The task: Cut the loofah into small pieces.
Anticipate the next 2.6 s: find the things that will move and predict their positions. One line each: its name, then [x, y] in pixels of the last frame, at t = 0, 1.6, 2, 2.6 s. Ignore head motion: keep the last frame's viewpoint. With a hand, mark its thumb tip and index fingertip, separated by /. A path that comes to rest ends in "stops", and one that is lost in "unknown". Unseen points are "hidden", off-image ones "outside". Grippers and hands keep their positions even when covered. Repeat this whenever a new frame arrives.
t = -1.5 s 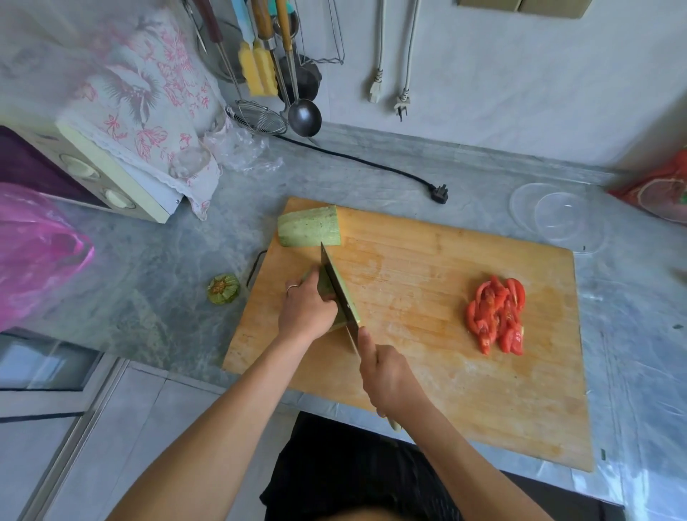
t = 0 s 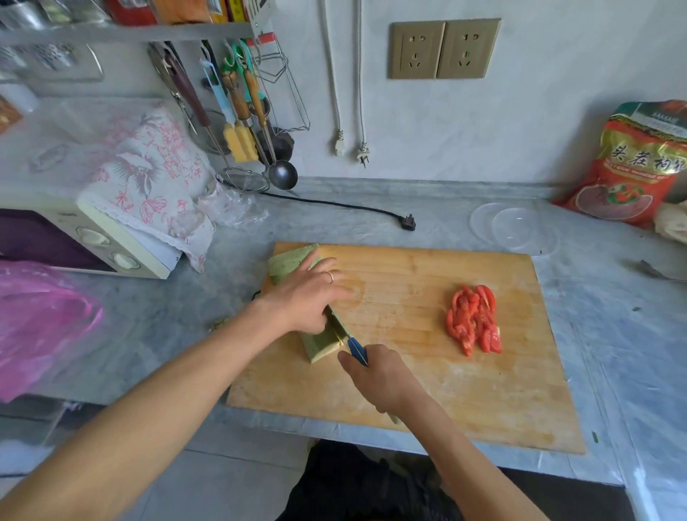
kitchen knife: [348, 339] [317, 324] stops
left hand: [316, 313]/[352, 294] [317, 324]/[317, 307] stops
right hand: [340, 351]/[364, 373] [367, 336]/[345, 350] [343, 337]/[346, 375] [339, 343]/[355, 376]

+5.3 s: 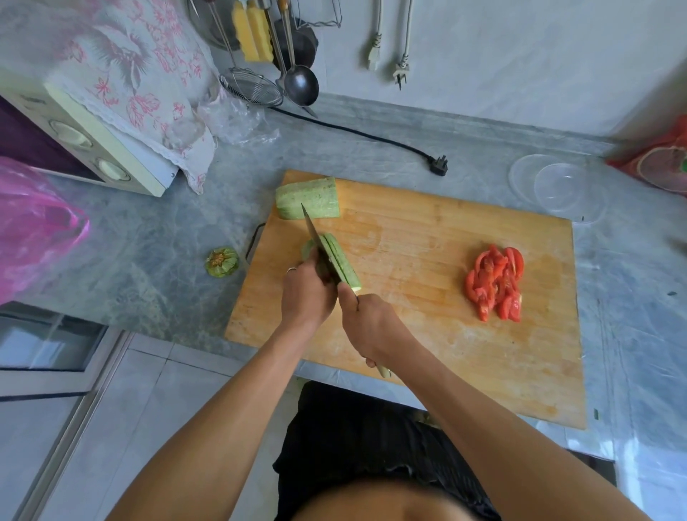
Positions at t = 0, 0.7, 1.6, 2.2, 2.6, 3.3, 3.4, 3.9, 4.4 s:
kitchen knife: [332, 265] [333, 276] [338, 284] [334, 275] [330, 240] [325, 271] [324, 272] [319, 282] [318, 282]
green loofah half: [334, 264] [335, 264] [332, 276] [327, 274] [315, 268] [329, 265] stops
left hand: [331, 268]/[331, 257] [323, 279]/[324, 247] [314, 264]/[335, 264] [317, 255]/[333, 257] [302, 240]/[301, 218] [326, 264]/[329, 254] unknown
right hand: [343, 286]/[350, 322] [344, 298]/[353, 336] [342, 298]/[354, 332] [340, 286]/[350, 327] [342, 257]/[349, 304] [342, 293]/[357, 339] [343, 297]/[351, 338] [335, 302]/[347, 350] [333, 308]/[350, 352]

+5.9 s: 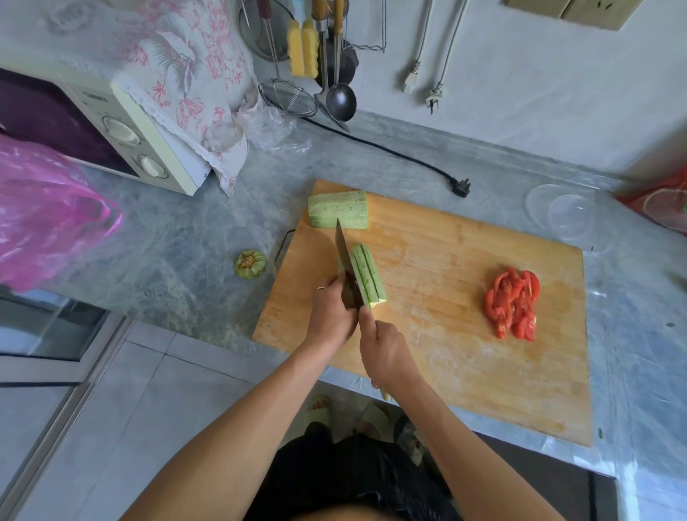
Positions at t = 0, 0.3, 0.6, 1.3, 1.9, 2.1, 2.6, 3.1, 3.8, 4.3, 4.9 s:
kitchen knife: [354, 285] [349, 283] [352, 282] [351, 273] [417, 287] [420, 291] [394, 282] [395, 288] [401, 288] [413, 268] [423, 248]
green loofah half: [363, 276] [361, 275] [362, 274] [364, 276] [360, 292] [358, 289] [356, 282] [350, 283] [350, 284] [344, 294] [344, 294]
left hand: [358, 298]/[360, 277] [355, 296]/[357, 272] [357, 300]/[358, 272] [350, 296]/[348, 277] [337, 287]/[387, 272] [351, 300]/[379, 267] [365, 296]/[348, 257] [363, 300]/[342, 262] [372, 300]/[345, 263] [358, 264]/[342, 245] [377, 210]/[325, 188]
right hand: [364, 306]/[363, 338] [356, 311]/[356, 343] [359, 305]/[361, 347] [359, 290]/[357, 332] [425, 297]/[418, 339] [428, 302]/[420, 343] [407, 299]/[407, 344] [408, 302]/[411, 345] [419, 298]/[423, 339] [427, 279]/[435, 318] [427, 261]/[438, 296]

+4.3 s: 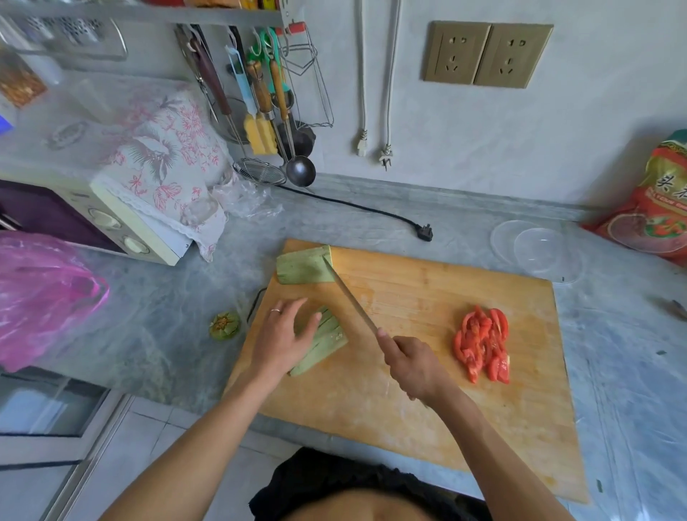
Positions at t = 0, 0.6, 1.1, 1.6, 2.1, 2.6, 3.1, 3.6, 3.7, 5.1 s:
kitchen knife: [365, 317] [375, 295] [365, 288] [349, 274] [394, 300] [419, 307] [411, 304] [398, 315] [398, 319] [399, 332]
green loofah half: [305, 265] [310, 258] [326, 275] [337, 270] [371, 287] [378, 292] [379, 287] [382, 310] [384, 319] hidden
left hand: [319, 316]/[306, 299] [340, 262]/[291, 245] [324, 298]/[336, 253] [340, 278]/[325, 245] [367, 321]/[371, 251] [376, 267]/[386, 297] [386, 300]/[374, 261] [382, 342]/[381, 288] [382, 349]/[382, 297] unknown
right hand: [377, 327]/[394, 366] [379, 308]/[394, 342] [370, 299]/[382, 338] [358, 286]/[357, 323] [400, 310]/[393, 351] [425, 321]/[415, 361] [418, 320]/[411, 361] [409, 330]/[399, 372] [411, 333]/[400, 376] [400, 358]/[394, 385]

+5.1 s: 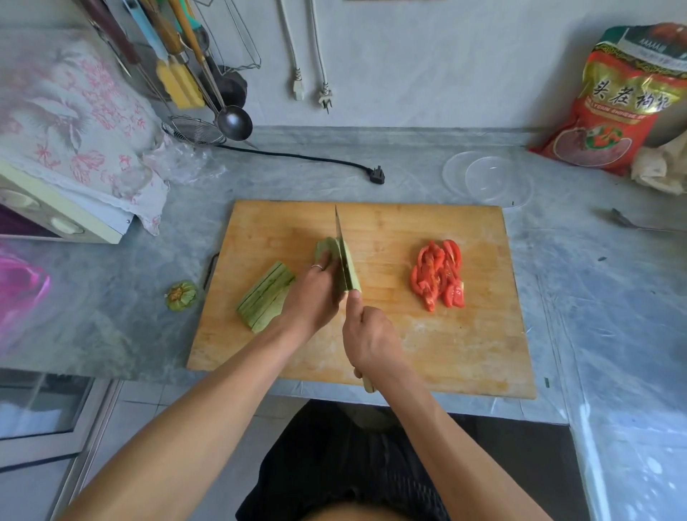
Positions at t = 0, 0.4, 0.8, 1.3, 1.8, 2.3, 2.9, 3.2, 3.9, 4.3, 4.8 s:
kitchen knife: [347, 271] [345, 267] [343, 263] [345, 264] [339, 256] [340, 252] [337, 249] [340, 253] [343, 262] [342, 261] [342, 267]

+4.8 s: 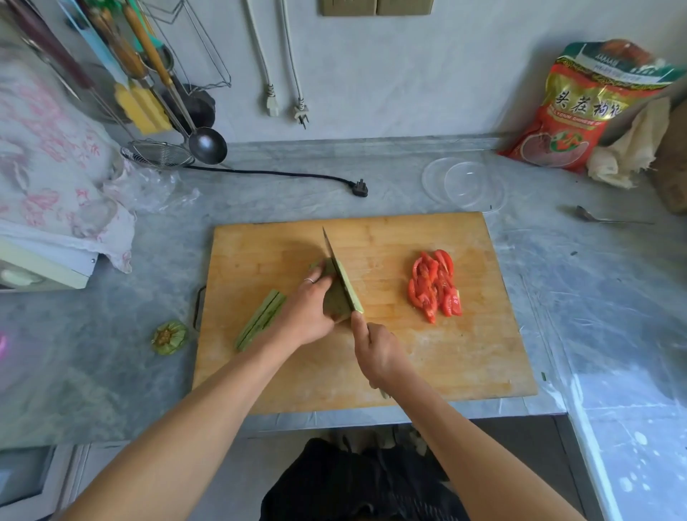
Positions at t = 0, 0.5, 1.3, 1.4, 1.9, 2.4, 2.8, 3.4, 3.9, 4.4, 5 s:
kitchen knife: [346, 292] [345, 306] [346, 288] [342, 287] [333, 297] [332, 299] [330, 296] [330, 290] [330, 295] [330, 293] [326, 286]
green loofah half: [339, 290] [334, 306] [329, 301] [329, 301] [324, 298] [329, 295] [328, 293] stops
left hand: [344, 315]/[337, 266] [324, 284]/[348, 289] [318, 267]/[325, 231] [316, 276]/[309, 243] [335, 315]/[323, 283] [332, 314]/[326, 278] [330, 313]/[327, 280] [336, 310]/[330, 279] [331, 311]/[329, 277] [325, 311]/[324, 275] [324, 311]/[321, 276]
right hand: [354, 310]/[358, 349] [347, 319]/[360, 350] [358, 300]/[365, 342] [356, 304]/[362, 347] [347, 312]/[356, 358] [348, 318]/[357, 356] [344, 323]/[354, 362] [342, 307]/[353, 351] [345, 315]/[356, 357] [343, 312]/[358, 359] [337, 303]/[347, 348]

